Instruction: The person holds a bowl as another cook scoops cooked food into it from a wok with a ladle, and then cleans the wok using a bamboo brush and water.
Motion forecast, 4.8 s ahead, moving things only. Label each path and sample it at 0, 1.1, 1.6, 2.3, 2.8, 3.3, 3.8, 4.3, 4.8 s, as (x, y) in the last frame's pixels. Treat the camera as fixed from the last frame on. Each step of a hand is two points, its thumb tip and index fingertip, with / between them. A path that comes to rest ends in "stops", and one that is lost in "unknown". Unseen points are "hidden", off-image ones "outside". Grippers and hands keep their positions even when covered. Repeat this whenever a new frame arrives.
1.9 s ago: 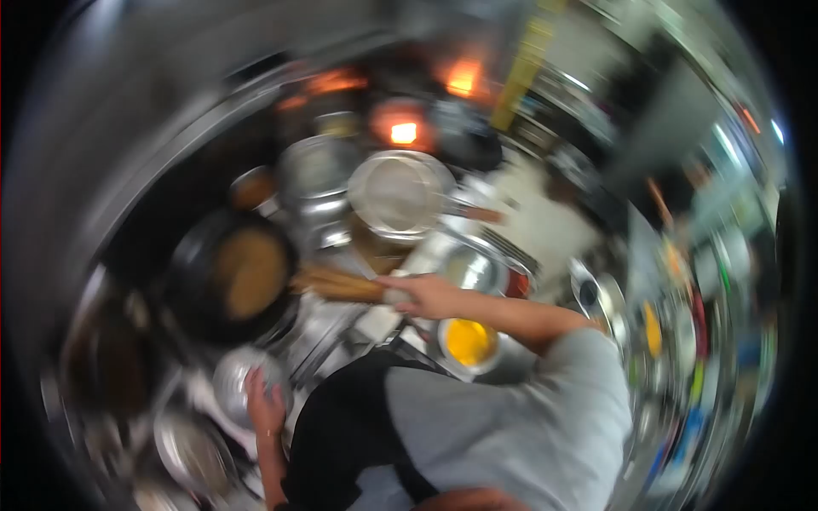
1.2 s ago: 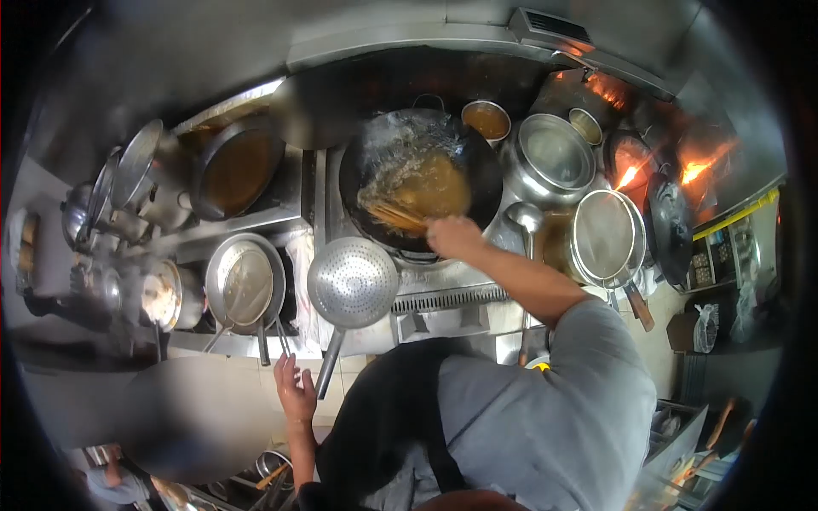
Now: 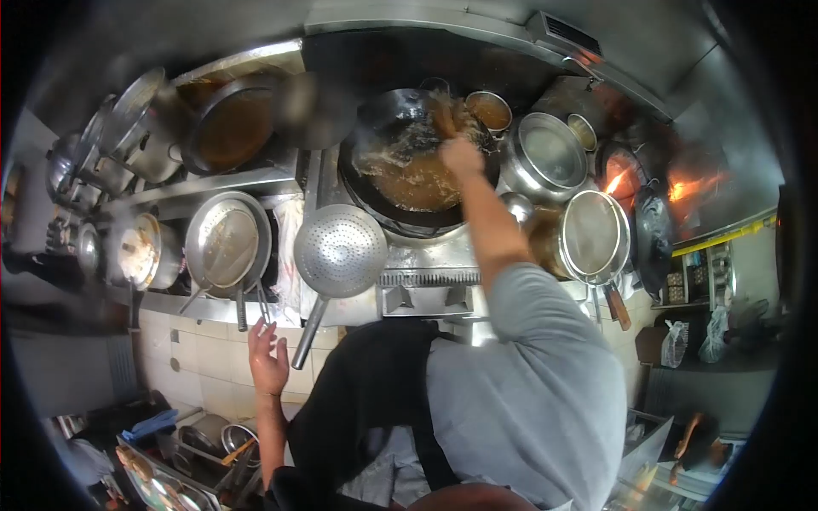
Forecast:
black wok: (419, 158) (419, 158) (419, 158) (419, 161) (415, 155) (412, 174) (407, 172) (412, 176) (442, 171)
bamboo brush: (445, 124) (483, 183) (443, 119) (496, 143) (490, 191) (547, 253) (543, 276) (543, 270) (532, 246)
long steel ladle: (516, 212) (516, 212) (516, 212) (516, 212) (516, 212) (516, 212) (516, 212) (516, 212) (531, 249)
left hand: (281, 342)/(275, 325) (270, 338)/(264, 321) (280, 324)/(279, 306) (434, 244)/(426, 235) (443, 234)/(427, 238) (441, 272)/(419, 270) (435, 285)/(414, 282) (430, 292)/(416, 290) (449, 294)/(445, 292)
right hand: (442, 149)/(449, 151) (487, 187)/(490, 187) (444, 149)/(449, 149) (515, 186)/(519, 164) (502, 223)/(511, 205) (549, 297)/(558, 276) (536, 321)/(549, 304) (537, 311)/(548, 295) (527, 284)/(538, 267)

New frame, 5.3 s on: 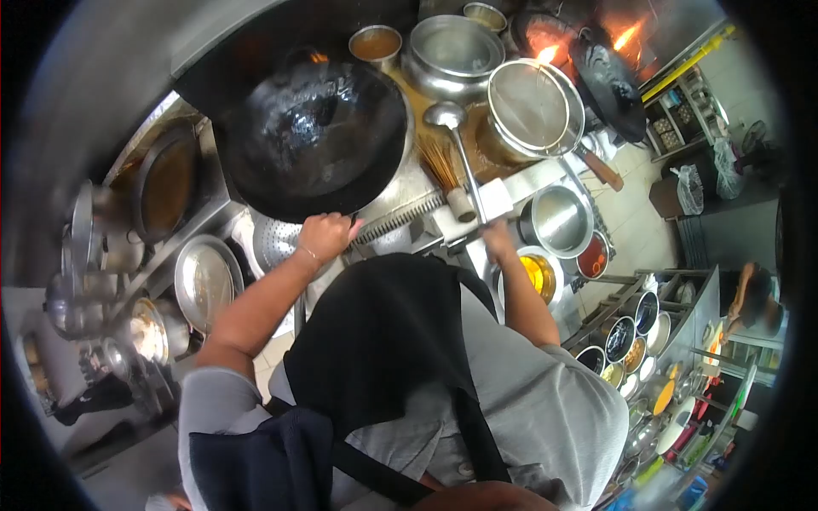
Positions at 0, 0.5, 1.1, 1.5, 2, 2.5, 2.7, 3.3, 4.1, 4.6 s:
black wok: (311, 141) (324, 119) stops
long steel ladle: (465, 164) (474, 80) (407, 104) (403, 97) (448, 76) (373, 130) (396, 87) (417, 81) (326, 151) (417, 60)
left hand: (359, 224)/(343, 230) (368, 184)/(354, 192) (367, 158)/(362, 155) (354, 148)/(346, 142) (356, 183)/(352, 184) (359, 184)/(354, 187) (359, 185)/(354, 187) (359, 185)/(354, 187) (291, 290)/(279, 279) (303, 323)/(307, 317)
right hand: (477, 227)/(484, 224) (469, 135)/(484, 109) (476, 134)/(469, 127) (469, 171)/(465, 136) (459, 83)/(463, 86) (444, 148)/(438, 136) (453, 143)/(448, 111) (471, 86)/(481, 94) (386, 180)/(380, 157) (451, 125)/(453, 89)

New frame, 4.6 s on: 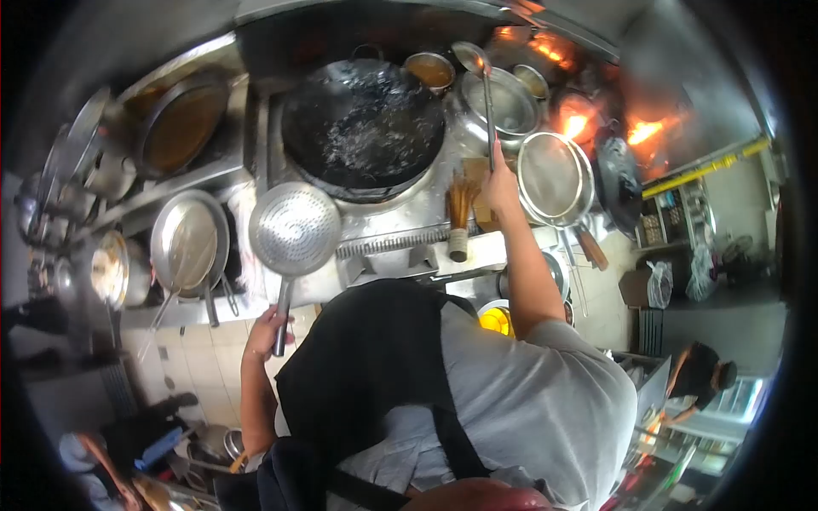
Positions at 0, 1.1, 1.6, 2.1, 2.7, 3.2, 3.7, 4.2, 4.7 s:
bamboo brush: (459, 217) (459, 217) (459, 217) (410, 227) (379, 218) (470, 192) (328, 119) (351, 165) (390, 89)
long steel ladle: (488, 109) (444, 130) (477, 195) (433, 202) stops
perforated steel skimmer: (295, 229) (374, 102) (294, 119) (253, 165) (233, 204) (280, 223) (294, 227) stops
left hand: (283, 313)/(286, 309) (354, 171)/(355, 168) (266, 257)/(248, 218) (261, 296)/(235, 268) (261, 314)/(235, 292) (286, 318)/(273, 293) (272, 314)/(263, 302) (261, 334)/(244, 321) (251, 358)/(233, 344)
right hand: (485, 172)/(497, 142) (451, 191)/(454, 153) (466, 245)/(492, 223) (450, 255)/(435, 227) (387, 224)/(392, 222) (493, 204)/(492, 190) (345, 139)/(349, 132) (379, 161)/(378, 156) (395, 115)/(402, 112)

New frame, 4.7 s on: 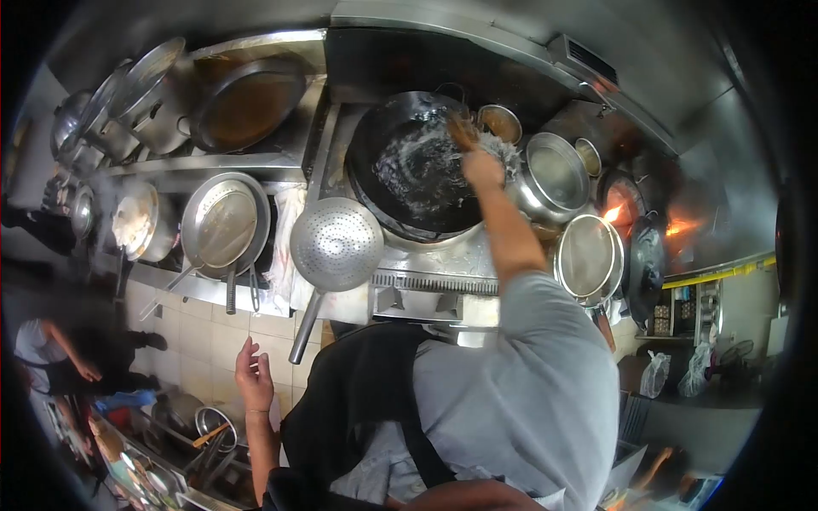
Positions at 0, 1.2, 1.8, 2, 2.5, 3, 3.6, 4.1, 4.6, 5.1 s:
black wok: (426, 162) (426, 162) (426, 162) (426, 162) (423, 163) (417, 169) (416, 180) (443, 169) (434, 176) (425, 160)
bamboo brush: (465, 138) (464, 156) (395, 176) (483, 201) (494, 225) (541, 319) (535, 319) (523, 283) (487, 277) (487, 277)
long steel ladle: (490, 268) (490, 268) (490, 268) (490, 268) (490, 268) (490, 268) (490, 268) (490, 268) (531, 280) (575, 205)
left hand: (264, 358)/(250, 339) (271, 330)/(263, 309) (335, 290)/(342, 267) (400, 269)/(415, 248) (440, 245)/(431, 236) (437, 257)/(430, 253) (437, 289)/(415, 282) (445, 290)/(435, 286) (438, 286)/(425, 282) (444, 241)/(427, 243)
right hand: (463, 164)/(469, 162) (473, 179)/(473, 178) (418, 195)/(420, 191) (494, 226)/(498, 219) (493, 260)/(505, 243) (526, 360)/(544, 345) (524, 362)/(537, 347) (514, 325)/(525, 310) (494, 326)/(504, 323) (544, 214)/(550, 210)

